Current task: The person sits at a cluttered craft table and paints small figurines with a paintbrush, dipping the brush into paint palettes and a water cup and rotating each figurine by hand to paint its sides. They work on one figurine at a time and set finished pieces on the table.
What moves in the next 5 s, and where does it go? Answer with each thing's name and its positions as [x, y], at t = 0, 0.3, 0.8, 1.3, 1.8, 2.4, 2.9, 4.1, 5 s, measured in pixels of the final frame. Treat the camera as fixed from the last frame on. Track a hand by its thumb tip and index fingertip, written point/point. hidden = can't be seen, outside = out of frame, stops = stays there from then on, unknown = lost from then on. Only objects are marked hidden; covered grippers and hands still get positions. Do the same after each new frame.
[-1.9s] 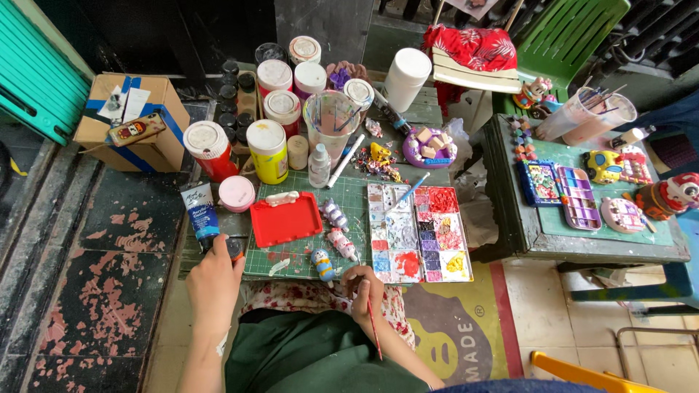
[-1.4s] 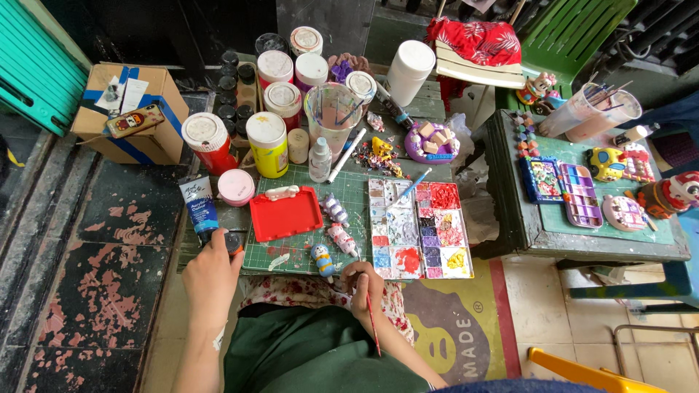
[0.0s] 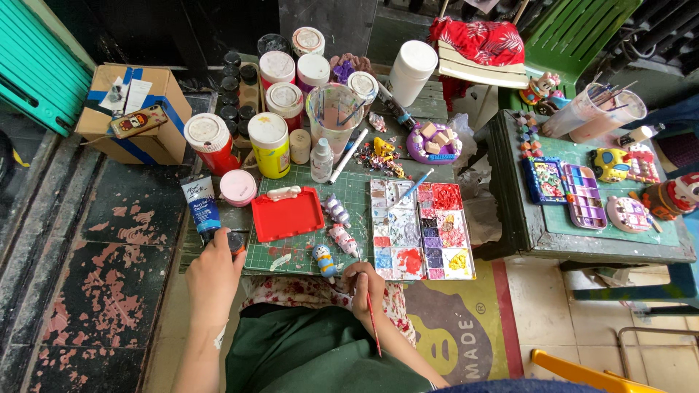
blue and yellow figurine: [323, 260] [323, 260] [323, 260] [323, 260] [323, 260] [294, 280] [277, 269] [233, 271] [242, 281]
red-handled paintbrush: [371, 318] [375, 325] [373, 308] [357, 297] [469, 311] [491, 326] [491, 316] [487, 308] [503, 302]
left hand: [244, 252]/[223, 232] [247, 259]/[226, 240] [257, 256]/[233, 226] [212, 281]/[188, 255] [299, 326]/[271, 268] [303, 312]/[280, 255] [291, 296]/[258, 241] [263, 291]/[185, 263] [267, 294]/[202, 279]
right hand: [363, 272]/[349, 275] [364, 277]/[351, 280] [366, 260]/[353, 266] [361, 277]/[348, 275] [468, 281]/[452, 289] [489, 292]/[474, 300] [487, 281]/[472, 291] [465, 276]/[472, 275] [482, 276]/[476, 270]

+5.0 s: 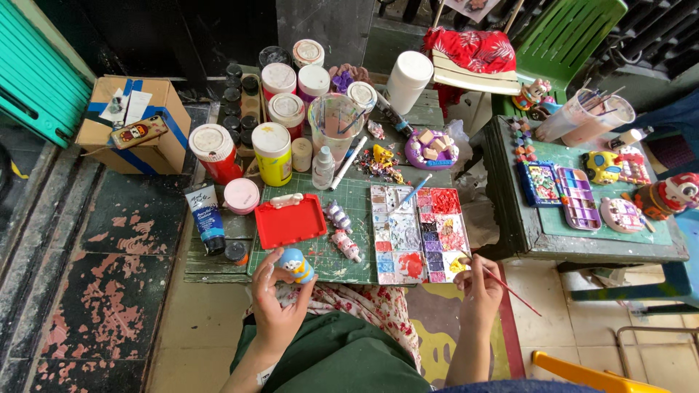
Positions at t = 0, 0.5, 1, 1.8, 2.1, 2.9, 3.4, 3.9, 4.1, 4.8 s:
blue and yellow figurine: [295, 266] [303, 266] [295, 265] [213, 269] [211, 257] [193, 261] [205, 263] [206, 262] [207, 263] [215, 262]
red-handled paintbrush: [499, 282] [496, 279] [494, 274] [405, 105] [378, 93] [347, 107] [364, 95] [356, 101] [357, 85] [359, 97]
left hand: [312, 277]/[271, 263] [317, 281]/[276, 259] [309, 280]/[270, 255] [240, 275]/[175, 257] [231, 271]/[175, 247] [220, 268]/[151, 252] [228, 269]/[169, 253] [231, 268]/[170, 253] [232, 270]/[170, 254] [239, 269]/[181, 252]
right hand: [481, 261]/[476, 257] [490, 261]/[474, 252] [487, 258]/[477, 260] [377, 104]/[381, 106] [370, 90]/[369, 95] [345, 99]/[349, 93] [356, 92]/[368, 92] [345, 94]/[354, 91] [352, 85]/[361, 82] [352, 102]/[358, 98]

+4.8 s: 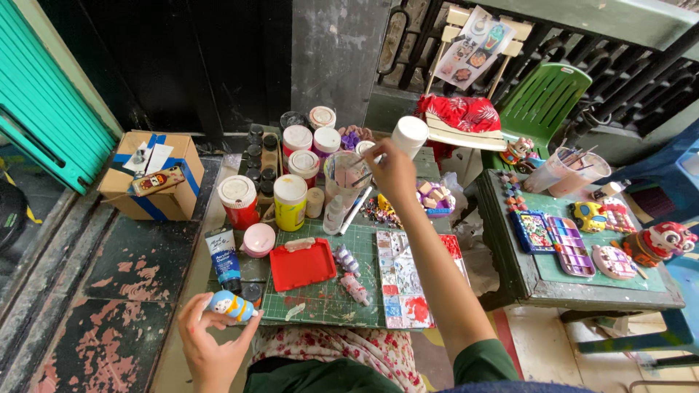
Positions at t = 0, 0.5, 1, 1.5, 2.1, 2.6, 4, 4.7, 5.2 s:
blue and yellow figurine: [233, 307] [239, 305] [259, 305] [268, 294] [313, 304] [324, 310] [289, 308] [268, 317] [275, 312]
red-handled paintbrush: [367, 158] [362, 181] [379, 163] [389, 170] [474, 303] [463, 319] [382, 166] [346, 171] [337, 174]
left hand: [255, 313]/[206, 296] [263, 318]/[206, 298] [284, 322]/[219, 300] [290, 313]/[229, 290] [331, 328]/[280, 290] [339, 327]/[308, 290] [298, 324]/[274, 294] [282, 330]/[249, 302] [290, 326]/[256, 296]
right hand: [361, 162]/[366, 159] [360, 168]/[375, 164] [378, 160]/[389, 155] [383, 170]/[384, 165] [469, 289]/[473, 293] [428, 296]/[440, 305] [396, 161]/[398, 157] [350, 160]/[357, 154] [337, 167]/[345, 163]

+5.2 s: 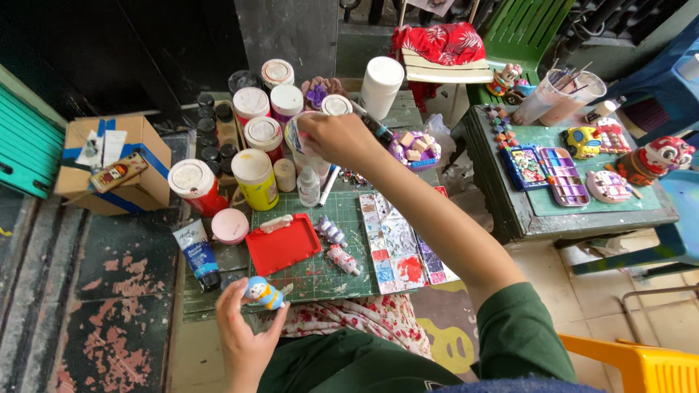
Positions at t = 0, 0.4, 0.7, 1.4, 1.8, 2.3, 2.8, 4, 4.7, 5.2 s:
blue and yellow figurine: [263, 294] [240, 292] [237, 298] [250, 305] [273, 298] [262, 292] [299, 274] [300, 284] [285, 307] [277, 312]
red-handled paintbrush: [306, 138] [327, 109] [325, 111] [431, 136] [495, 266] [431, 274] [415, 307] [502, 296] [493, 232] [469, 190]
left hand: [283, 303]/[239, 282] [265, 300]/[211, 284] [266, 304]/[201, 293] [278, 310]/[218, 294] [300, 311]/[246, 282] [290, 303]/[233, 277] [328, 294]/[272, 260] [314, 295]/[283, 277] [308, 322]/[258, 291] [303, 326]/[249, 296]
right hand: [305, 130]/[312, 123] [326, 110]/[333, 101] [332, 112]/[335, 100] [422, 111]/[418, 98] [493, 255]/[489, 260] [429, 270]/[432, 269] [387, 310]/[392, 301] [475, 268]/[486, 272] [464, 224]/[460, 225] [442, 197]/[447, 199]

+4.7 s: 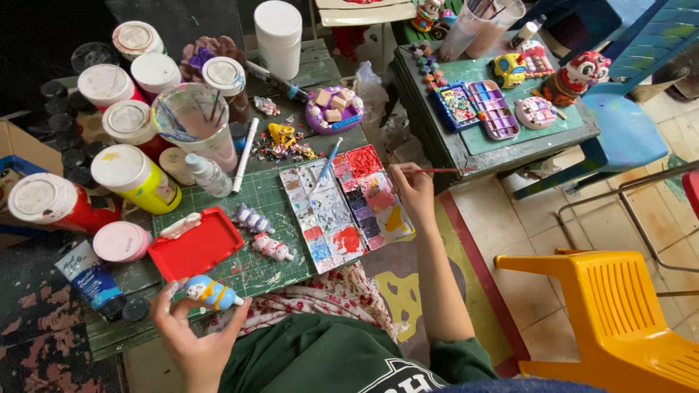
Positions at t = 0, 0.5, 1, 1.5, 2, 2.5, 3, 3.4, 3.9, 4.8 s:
blue and yellow figurine: [212, 294] [205, 301] [208, 301] [222, 304] [211, 300] [210, 300] [211, 301] [234, 295] [279, 290] [238, 298]
red-handled paintbrush: [424, 170] [395, 132] [391, 126] [386, 127] [391, 123] [392, 126] [387, 131] [403, 169] [391, 220] [402, 145]
left hand: [245, 302]/[174, 285] [240, 308]/[164, 293] [242, 306]/[165, 291] [255, 309]/[185, 297] [247, 305]/[171, 302] [247, 305]/[171, 303] [248, 307]/[172, 304] [270, 303]/[195, 291] [309, 316]/[239, 273] [274, 321]/[198, 288]
right hand: [396, 169]/[392, 170] [370, 144]/[376, 145] [369, 141]/[378, 140] [368, 141]/[376, 139] [370, 138]/[378, 136] [374, 139]/[379, 132] [372, 141]/[377, 134] [385, 172]/[377, 176] [373, 233]/[369, 228] [374, 145]/[380, 147]

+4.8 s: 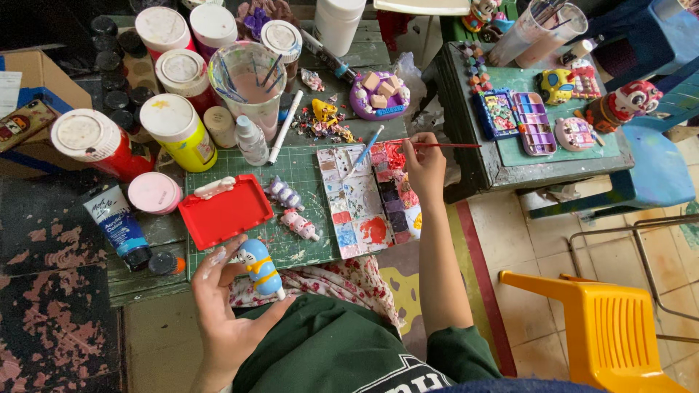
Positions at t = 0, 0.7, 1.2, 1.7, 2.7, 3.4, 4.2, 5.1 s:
blue and yellow figurine: [260, 269] [260, 269] [261, 269] [268, 267] [307, 302] [311, 305] stops
red-handled paintbrush: [435, 145] [440, 145] [427, 144] [466, 160] [406, 283] [414, 298] [418, 293] [416, 289]
left hand: [289, 297]/[224, 253] [289, 298]/[224, 252] [291, 297]/[229, 251] [297, 295]/[235, 253] [330, 308]/[284, 300] [325, 312]/[290, 308] stops
right hand: [406, 140]/[412, 143] [412, 142]/[418, 143] [404, 143]/[410, 143] [430, 148]/[427, 144] [357, 288]/[367, 281] [357, 301]/[370, 294] [359, 295]/[370, 289] [360, 290]/[370, 286]

